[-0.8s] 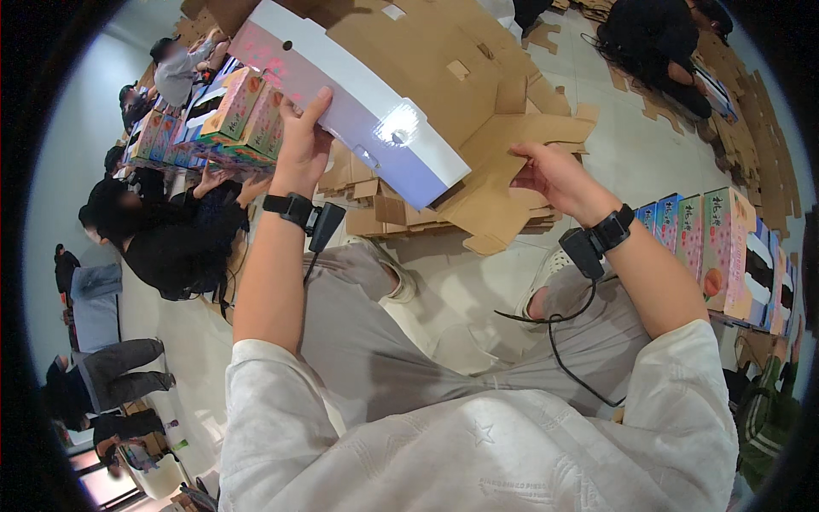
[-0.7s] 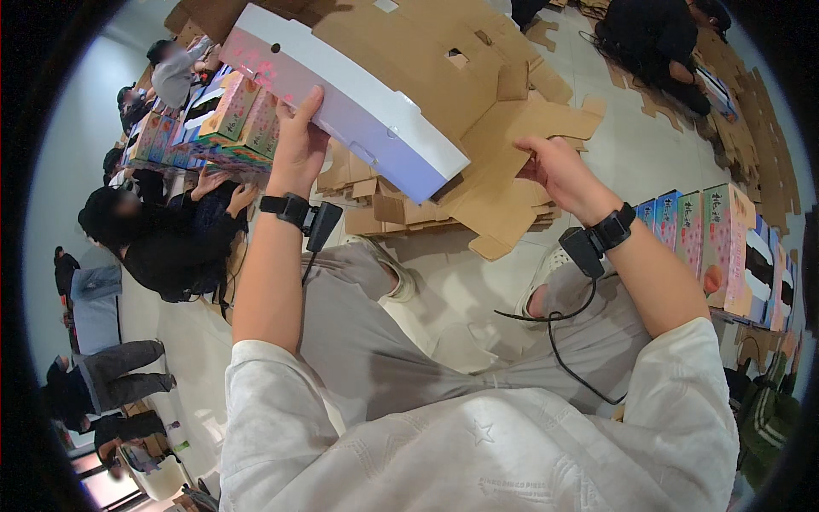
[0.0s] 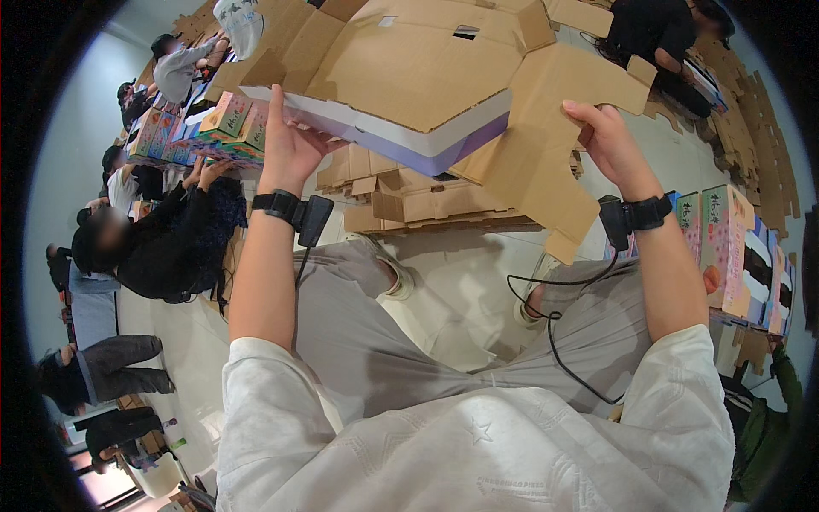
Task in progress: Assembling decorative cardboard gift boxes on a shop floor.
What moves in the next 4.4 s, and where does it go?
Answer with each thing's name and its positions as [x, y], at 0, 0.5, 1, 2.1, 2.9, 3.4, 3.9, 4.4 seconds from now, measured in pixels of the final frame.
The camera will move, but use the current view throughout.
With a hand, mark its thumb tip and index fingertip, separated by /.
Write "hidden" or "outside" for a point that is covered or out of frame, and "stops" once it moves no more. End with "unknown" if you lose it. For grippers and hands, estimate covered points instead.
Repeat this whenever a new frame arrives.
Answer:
unfolded cardboard gift box blank with purple print: [416, 79] [443, 81] [441, 117] [450, 109] [442, 143] stops
left hand: [276, 89]/[318, 92] [306, 112]/[308, 105] [360, 108]/[368, 106] [393, 97]/[401, 85] [457, 175]/[464, 204] [457, 240]/[451, 228] [438, 275]/[427, 264] [434, 273]/[424, 262]
right hand: [569, 103]/[556, 107] [620, 74]/[599, 66] [607, 85]/[567, 79] [672, 101]/[658, 79] [511, 152]/[494, 162] [514, 158]/[506, 162] [537, 164]/[527, 163] [522, 185]/[514, 190]

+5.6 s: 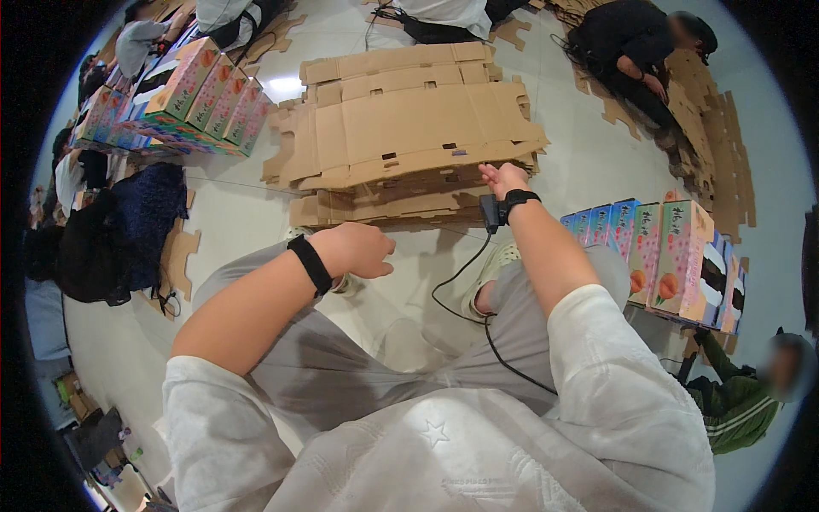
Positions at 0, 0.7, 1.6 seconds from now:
left hand: [386, 270]/[384, 252] [390, 251]/[390, 237] [390, 238]/[390, 220]
right hand: [498, 167]/[494, 163] [443, 151]/[440, 151] [670, 224]/[708, 219]

